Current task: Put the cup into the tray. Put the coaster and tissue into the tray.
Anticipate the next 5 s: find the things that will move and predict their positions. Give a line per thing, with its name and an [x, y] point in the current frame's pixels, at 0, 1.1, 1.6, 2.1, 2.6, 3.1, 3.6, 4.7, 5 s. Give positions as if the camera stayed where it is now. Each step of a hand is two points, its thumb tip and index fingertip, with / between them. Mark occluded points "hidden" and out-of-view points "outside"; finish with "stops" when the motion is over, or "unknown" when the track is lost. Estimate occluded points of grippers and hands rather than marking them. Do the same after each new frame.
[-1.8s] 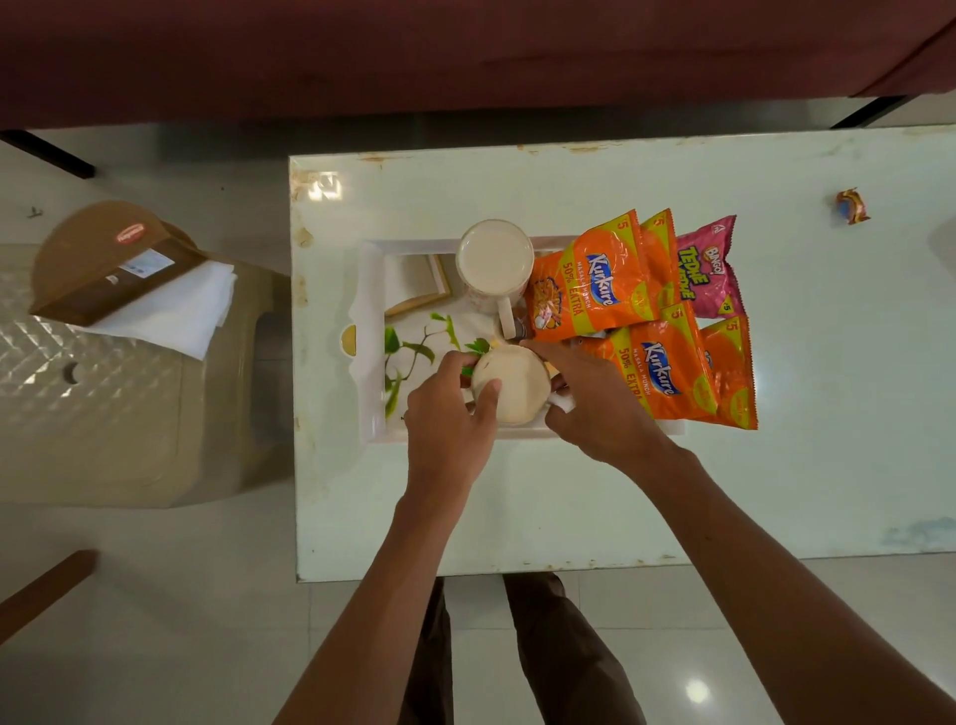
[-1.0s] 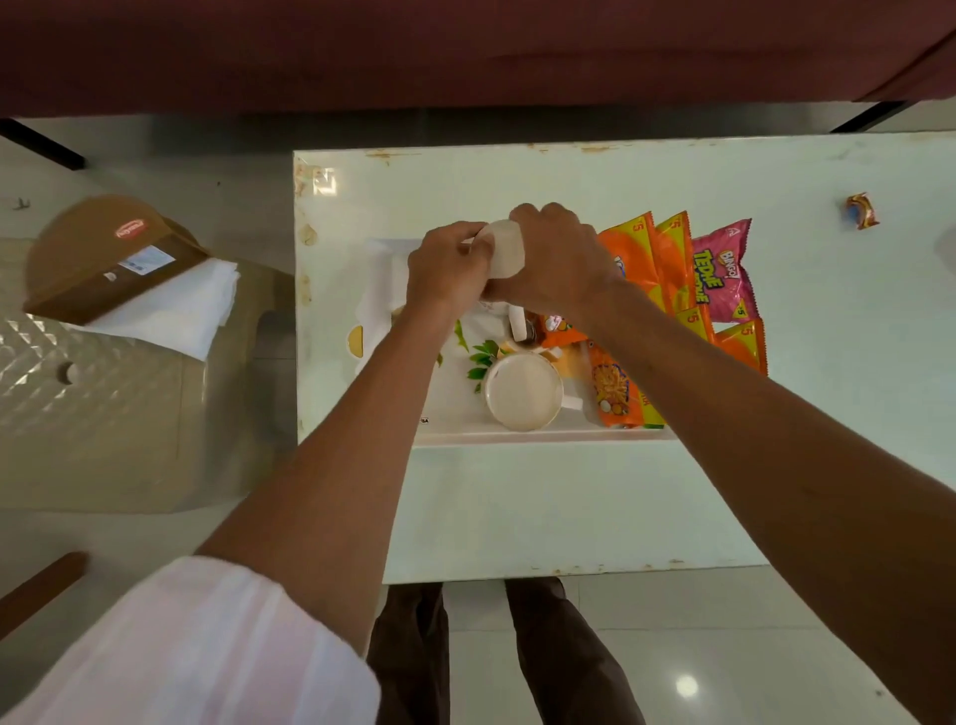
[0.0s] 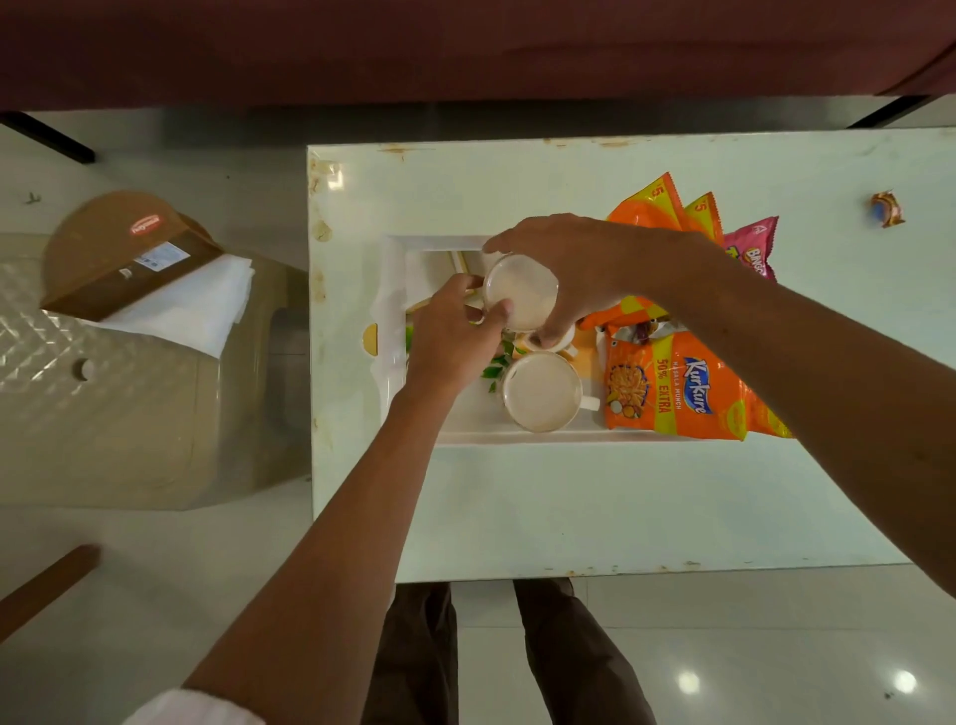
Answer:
brown semicircular holder: [127, 254] [127, 254] [116, 246] [42, 220] [263, 320] [410, 340] [422, 341] [396, 367] [396, 367]
white folded tissues: [194, 302] [194, 302] [194, 302] [194, 302] [194, 302] [194, 302] [194, 302] [167, 283] [153, 270]
left hand: [519, 296]/[490, 285] [30, 365]/[26, 352] [21, 268]/[41, 262] outside [136, 290]/[232, 269] [331, 297]/[397, 297] [356, 307]/[410, 307] [50, 259]/[57, 246] [72, 247]/[91, 246]
right hand: [535, 346]/[488, 248] [124, 263]/[143, 224] [123, 216]/[157, 207] [56, 223]/[89, 216] [251, 396]/[292, 289] [398, 394]/[420, 315] [407, 382]/[436, 322] [197, 289]/[241, 288] [160, 261]/[190, 258]

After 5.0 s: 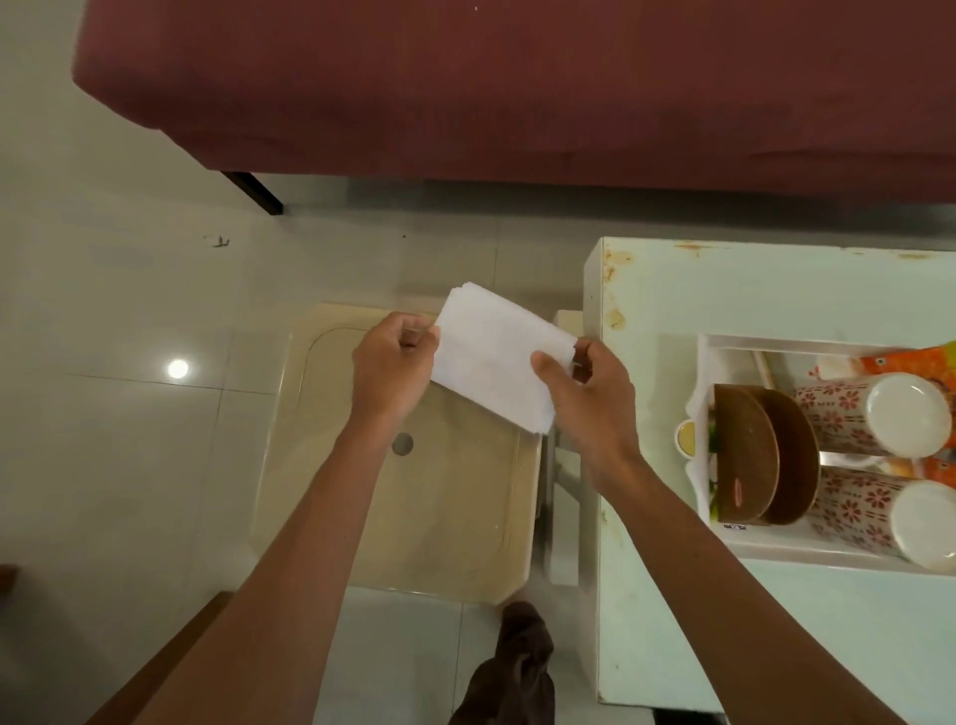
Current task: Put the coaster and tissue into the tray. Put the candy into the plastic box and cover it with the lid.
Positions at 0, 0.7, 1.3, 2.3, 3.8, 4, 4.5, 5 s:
white floral mug: [899, 519] [899, 519] [899, 519] [899, 519] [899, 519] [899, 519] [899, 519] [917, 529]
brown semicircular holder: [763, 454] [763, 454] [763, 454] [775, 455] [765, 461] [765, 461] [765, 461] [783, 465]
white folded tissues: [500, 356] [718, 403] [834, 434] [803, 449] [760, 448] [760, 448] [760, 448] [776, 454]
white serving tray: [866, 460] [866, 460] [866, 460] [866, 460] [866, 460] [866, 460] [878, 473] [899, 471]
left hand: [430, 328]/[432, 325] [647, 390]/[665, 388] [784, 437]/[791, 329] [854, 476]/[795, 468] [732, 427]/[727, 411] [700, 413]/[678, 402] [691, 423]/[693, 425] [704, 429]/[699, 420]
right hand: [541, 355]/[556, 351] [757, 370]/[776, 332] [845, 468]/[837, 403] [825, 427]/[794, 425] outside outside outside outside

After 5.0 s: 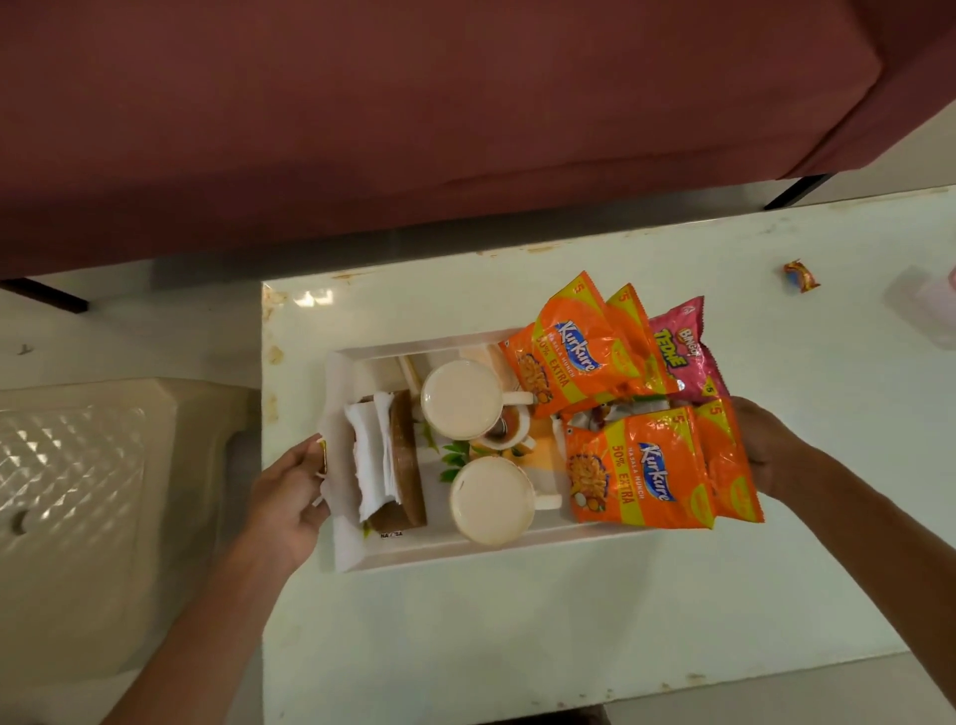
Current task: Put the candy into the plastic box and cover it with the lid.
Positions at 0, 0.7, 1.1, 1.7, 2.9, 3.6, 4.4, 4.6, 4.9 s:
white floral mug: [491, 499] [651, 473] [802, 467] [781, 465] stops
white floral mug: [462, 399] [606, 354] [751, 351] [735, 366] [728, 378] stops
brown semicircular holder: [397, 463] [518, 445] [657, 436] [663, 441] stops
white folded tissues: [372, 454] [494, 423] [642, 415] [653, 423] [662, 427] stops
white serving tray: [505, 445] [641, 426] [764, 419] [751, 425] [736, 425] stops
clear plastic box: [941, 299] [941, 299] [941, 299] [941, 299] [941, 299] [941, 299] outside outside outside
left hand: [324, 444]/[332, 435] [427, 418]/[428, 407] [554, 408]/[548, 397] [579, 419]/[573, 409] [573, 424]/[559, 415] outside outside outside outside
right hand: [682, 394]/[666, 407] [863, 365]/[857, 382] outside [949, 387]/[947, 379] [932, 392]/[933, 401] outside outside outside outside

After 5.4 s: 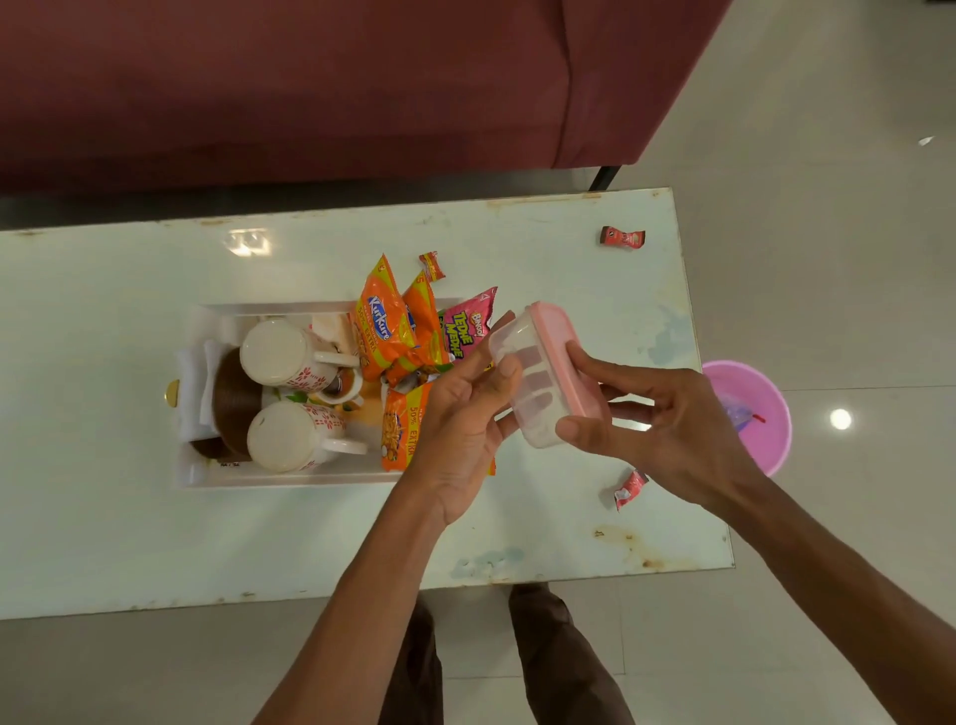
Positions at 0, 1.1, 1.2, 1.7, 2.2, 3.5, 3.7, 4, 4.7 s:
clear plastic box: [535, 378] [498, 354] [505, 345] [465, 355] [467, 386] [480, 343] [478, 353] [464, 357] [264, 368]
pink plastic lid: [568, 368] [537, 327] [549, 303] [594, 330] [599, 369] stops
red wrapped candy: [621, 238] [621, 238] [621, 238] [621, 238] [621, 238] [525, 232] [464, 324] [444, 331] [237, 339]
left hand: [518, 361]/[519, 327] [467, 346]/[481, 306] [473, 332]/[480, 298] [411, 347]/[456, 308] [396, 352]/[456, 328] [433, 308]/[474, 296] [434, 309]/[467, 298] [413, 325]/[455, 305] [186, 340]/[263, 311]
right hand: [571, 431]/[571, 345] [536, 396]/[538, 313] [549, 381]/[555, 299] [570, 376]/[610, 322] [575, 406]/[614, 364] [521, 244]/[519, 209] [462, 343]/[453, 313] [449, 336]/[436, 306] [407, 256]/[421, 243]

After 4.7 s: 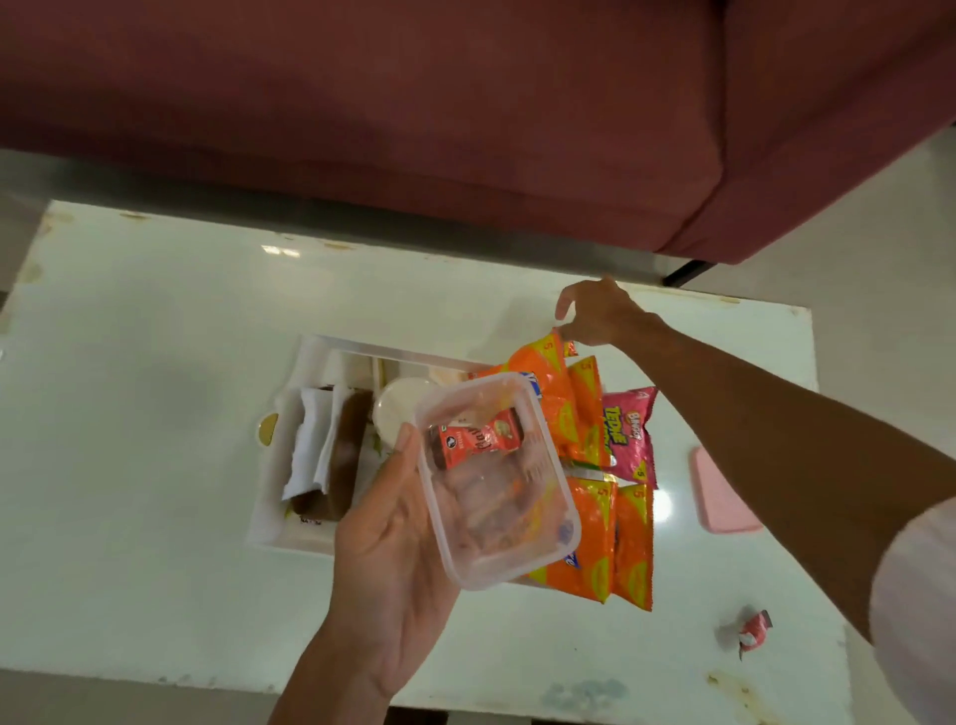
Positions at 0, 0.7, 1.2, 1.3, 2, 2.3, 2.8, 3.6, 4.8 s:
clear plastic box: [496, 477] [520, 475] [644, 534] [662, 544] [757, 563] [789, 575] [812, 571] [790, 600] [773, 606]
red wrapped candy: [476, 438] [500, 442] [635, 502] [654, 510] [790, 541] [823, 555] [852, 551] [821, 576] [795, 566]
orange and blue wrapped candy: [569, 345] [612, 314] [644, 559] [658, 570] [776, 574] [808, 585] [832, 582] [802, 609] [789, 603]
red wrapped candy: [754, 632] [754, 632] [754, 632] [754, 632] [754, 632] [759, 637] [834, 605] [766, 644] [775, 638]
left hand: [422, 430]/[495, 403] [463, 425]/[517, 406] [598, 480]/[649, 462] [618, 493]/[671, 479] [760, 514]/[719, 483] [769, 527]/[759, 506] [787, 518]/[788, 500] [767, 553]/[764, 513] [762, 568]/[719, 518]
right hand: [551, 329]/[563, 317] [638, 296]/[623, 301] [648, 575]/[648, 559] [664, 585]/[664, 575] [820, 642]/[810, 611] [769, 660]/[752, 615] [845, 617]/[857, 621] [828, 685]/[806, 683] [703, 489]/[749, 459]

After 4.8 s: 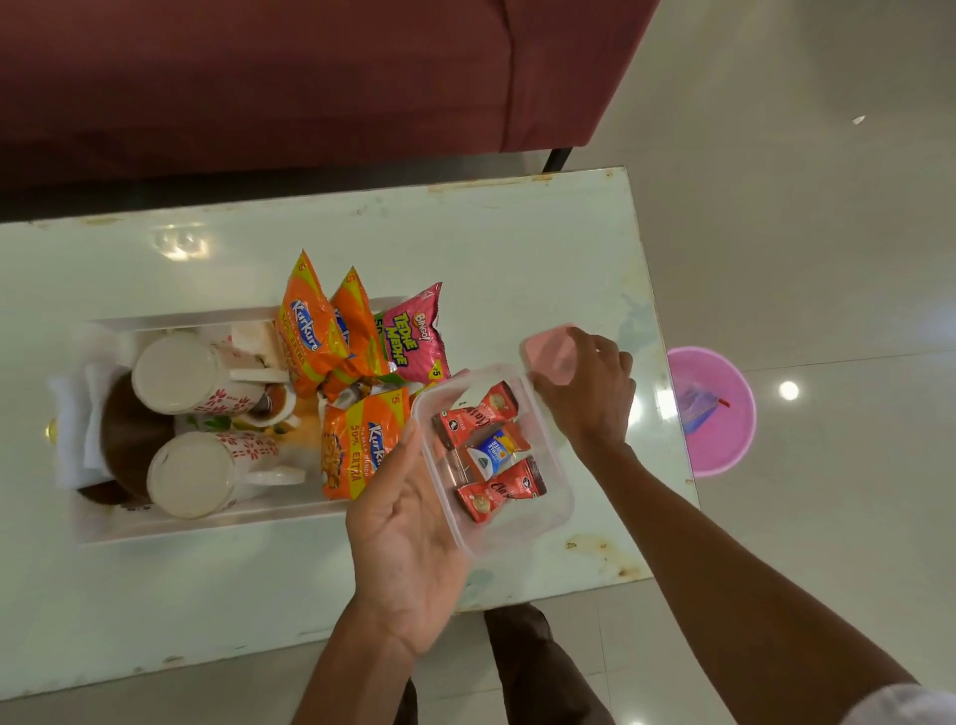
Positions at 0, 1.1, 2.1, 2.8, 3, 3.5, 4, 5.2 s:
clear plastic box: [491, 459] [469, 430] [556, 461] [572, 395] [561, 404] [540, 407] [553, 416] [545, 381]
pink plastic lid: [554, 359] [487, 418] [567, 449] [582, 382] [571, 393] [550, 399] [564, 408] [549, 374]
left hand: [435, 424]/[465, 391] [427, 395]/[447, 365] [503, 412]/[501, 402] [547, 423]/[503, 366] [530, 417]/[495, 376] [479, 382]/[497, 392] [510, 429]/[497, 368] [521, 373]/[493, 338]
right hand: [529, 373]/[571, 333] [423, 475]/[485, 352] [635, 385]/[590, 394] [607, 400]/[574, 394] [600, 411]/[568, 405] [595, 412]/[563, 393] [615, 397]/[584, 402] [566, 387]/[577, 361]

